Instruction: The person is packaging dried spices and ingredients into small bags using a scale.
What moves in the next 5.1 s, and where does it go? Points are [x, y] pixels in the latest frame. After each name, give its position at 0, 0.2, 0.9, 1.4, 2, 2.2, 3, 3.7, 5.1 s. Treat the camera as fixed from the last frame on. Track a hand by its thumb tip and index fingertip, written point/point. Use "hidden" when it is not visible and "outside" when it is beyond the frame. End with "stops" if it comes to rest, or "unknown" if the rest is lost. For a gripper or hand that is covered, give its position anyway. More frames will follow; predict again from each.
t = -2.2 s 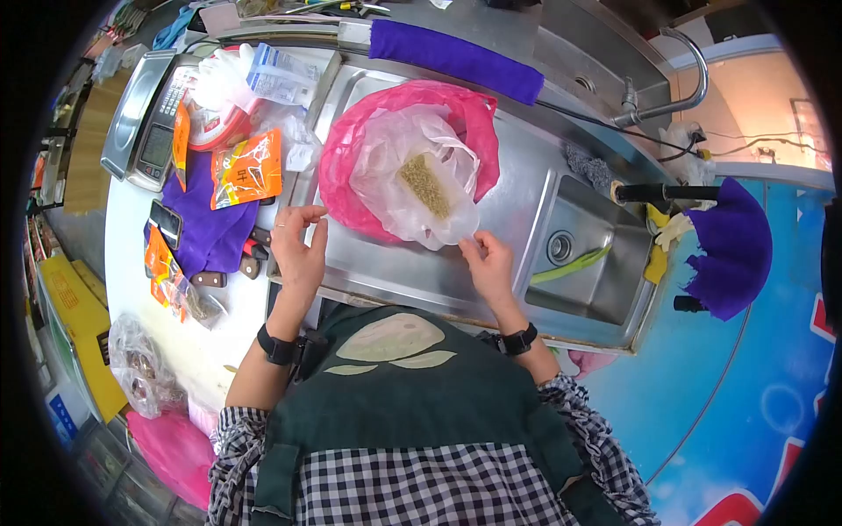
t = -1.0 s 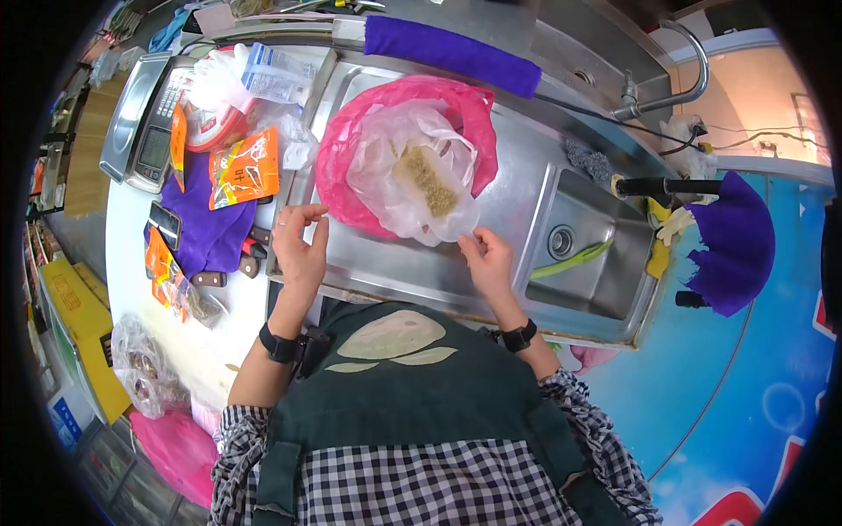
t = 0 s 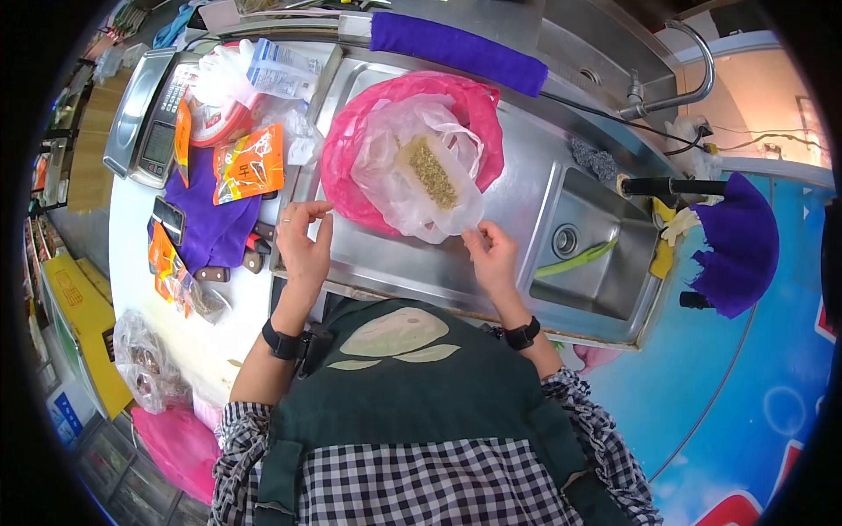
translucent plastic scoop: [439, 183] [438, 185] [445, 188] [437, 186] [431, 190] [428, 197] [440, 203] [452, 202] [456, 200]
left hand: [327, 218]/[327, 208] [328, 218]/[328, 208] [330, 218]/[330, 209] [330, 223]/[330, 214] [337, 208]/[334, 198] [372, 171]/[362, 159] [418, 174]/[396, 162] [427, 162]/[416, 148] [416, 160]/[409, 145]
right hand: [462, 234]/[469, 234] [462, 233]/[468, 232] [463, 237]/[469, 233] [462, 237]/[468, 234] [457, 240]/[464, 236] [455, 243]/[465, 237] [463, 241]/[476, 234] [476, 239]/[487, 233] [483, 240]/[494, 233]

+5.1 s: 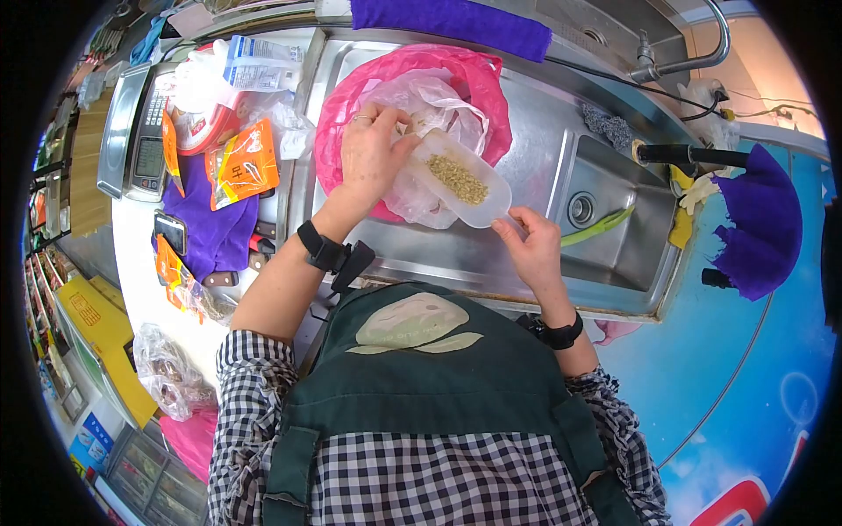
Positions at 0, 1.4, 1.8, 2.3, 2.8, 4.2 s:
left hand: [415, 141]/[405, 125] [413, 139]/[404, 130] [427, 175]/[425, 174] [423, 175]/[422, 173] [423, 177]/[422, 176] [362, 154]/[360, 136]
right hand: [494, 223]/[507, 213] [490, 224]/[503, 215] [477, 220]/[493, 208] [474, 222]/[490, 212] unknown

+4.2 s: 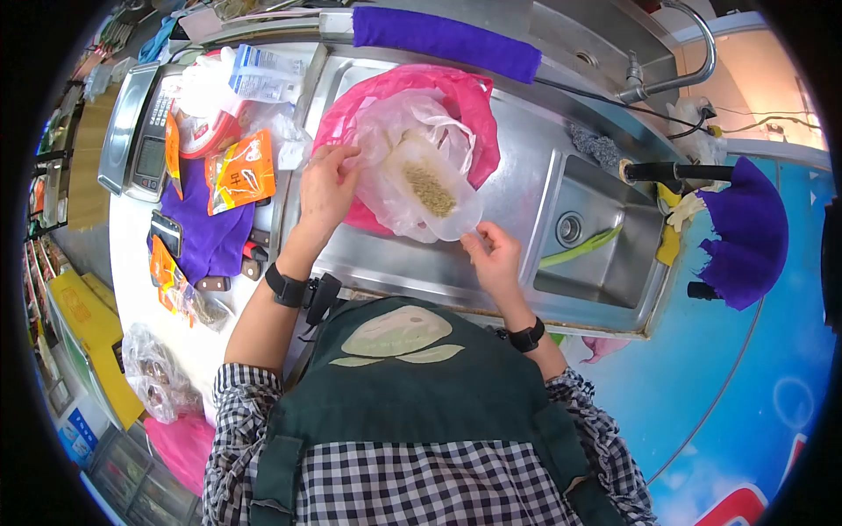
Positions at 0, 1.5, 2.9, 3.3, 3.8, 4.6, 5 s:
translucent plastic scoop: [435, 189] [435, 191] [442, 204] stops
left hand: [355, 169]/[354, 152] [367, 166]/[361, 153] [395, 159]/[385, 154] [396, 192]/[379, 180] [418, 185]/[401, 160] [405, 165]/[396, 154] [431, 187]/[411, 153]
right hand: [462, 235]/[469, 231] [463, 237]/[472, 231] [476, 244]/[487, 236] stops

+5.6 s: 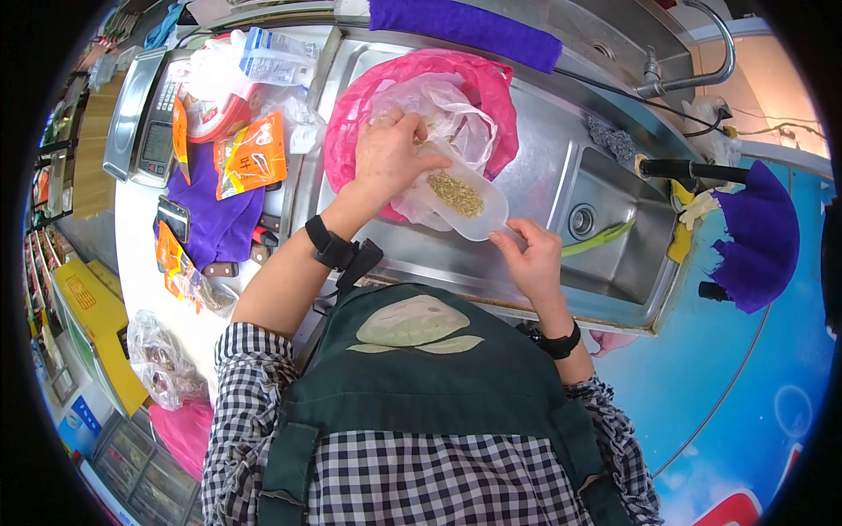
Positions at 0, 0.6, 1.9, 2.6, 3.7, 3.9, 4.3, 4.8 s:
translucent plastic scoop: [462, 195] [462, 197] [471, 190] [475, 185] [370, 174] [326, 188] [290, 214] [280, 219]
left hand: [443, 164]/[418, 138] [437, 152]/[419, 140] [433, 181]/[419, 148] [405, 152]/[410, 133] [234, 278]/[234, 271] [184, 301]/[184, 295] [162, 291]/[175, 280] [167, 299]/[176, 291]
right hand: [492, 235]/[506, 225] [495, 235]/[509, 226] [501, 233]/[517, 222] [507, 230]/[522, 221] [418, 203]/[426, 208] [370, 216]/[381, 223] [325, 243]/[333, 237] [316, 248]/[322, 241]

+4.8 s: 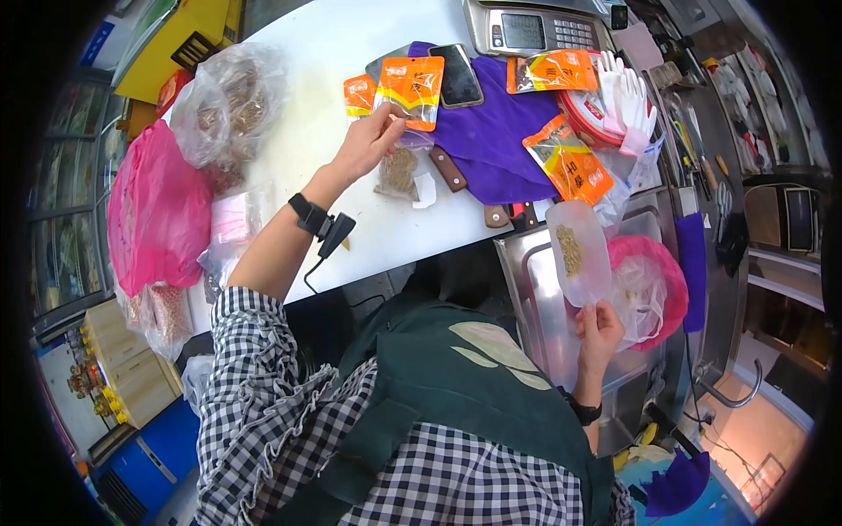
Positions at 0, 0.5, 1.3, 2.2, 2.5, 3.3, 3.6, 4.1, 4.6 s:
translucent plastic scoop: [579, 254] [523, 256] [490, 234] [480, 223] [485, 226] [618, 289] [623, 291] stops
small clear zip bag of spices: [400, 170] [436, 194] [431, 214] [422, 206] [420, 204] [434, 198] [434, 198] [426, 215] [441, 208]
left hand: [405, 120]/[402, 121] [438, 196]/[439, 172] [441, 195]/[449, 181] [422, 185]/[437, 172] [421, 184]/[435, 172] [377, 169]/[393, 149] [399, 189]/[404, 173] [404, 203]/[407, 186] [406, 190]/[430, 194]
right hand: [585, 305]/[587, 303] [559, 305]/[569, 299] [526, 269]/[542, 254] [512, 244]/[541, 238] [521, 252]/[546, 243] [596, 315]/[599, 315] [599, 319]/[607, 319] [447, 217]/[459, 214] [474, 192]/[475, 197]

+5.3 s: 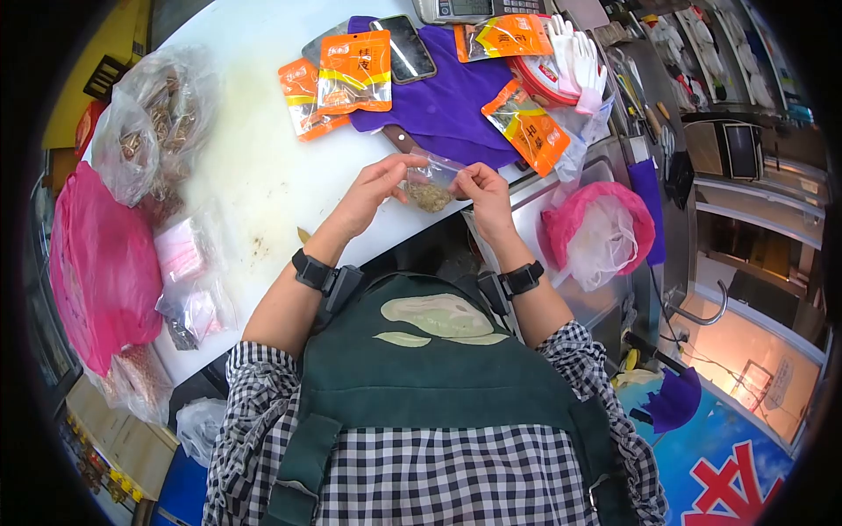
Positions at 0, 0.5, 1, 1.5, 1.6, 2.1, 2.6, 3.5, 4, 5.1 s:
small clear zip bag of spices: [429, 185] [435, 177] [440, 176] [440, 176] [440, 176] [440, 176] [440, 176] [427, 181] [382, 196] [354, 224]
left hand: [401, 164]/[425, 163] [411, 150]/[420, 135] [615, 284]/[615, 285] [618, 377]/[618, 362] [625, 368]/[619, 358] [628, 353]/[622, 335] [602, 290]/[611, 276] [401, 160]/[407, 161] [368, 184]/[376, 186] [325, 216]/[329, 217]
right hand: [461, 173]/[459, 178] [575, 203]/[520, 185] [651, 340]/[655, 305] [637, 405]/[635, 378] [640, 404]/[640, 379] [638, 390]/[635, 361] [648, 359]/[634, 336] [448, 172]/[441, 173] [409, 164]/[402, 171] [337, 216]/[340, 213]

